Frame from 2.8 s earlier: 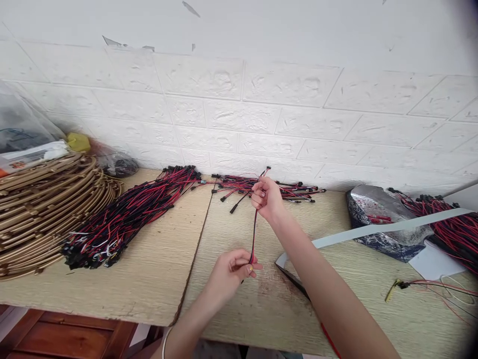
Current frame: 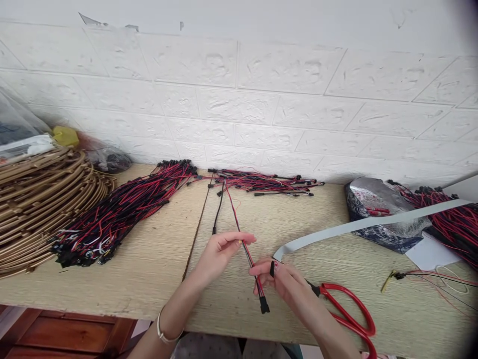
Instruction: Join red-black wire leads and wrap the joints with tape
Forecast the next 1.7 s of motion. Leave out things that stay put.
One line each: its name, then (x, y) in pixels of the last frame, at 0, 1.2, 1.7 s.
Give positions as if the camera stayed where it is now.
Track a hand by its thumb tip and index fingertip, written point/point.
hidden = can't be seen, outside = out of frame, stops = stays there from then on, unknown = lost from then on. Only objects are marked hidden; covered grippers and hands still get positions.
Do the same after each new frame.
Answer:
red-black wire lead with black connectors: (242, 237) (246, 243) (246, 247)
small piece of tape: (272, 268) (278, 271) (252, 256)
left hand: (243, 243)/(253, 241) (240, 244)/(247, 253) (243, 246)/(249, 254)
right hand: (272, 261)/(251, 274) (277, 262)/(270, 271) (252, 250)/(252, 261)

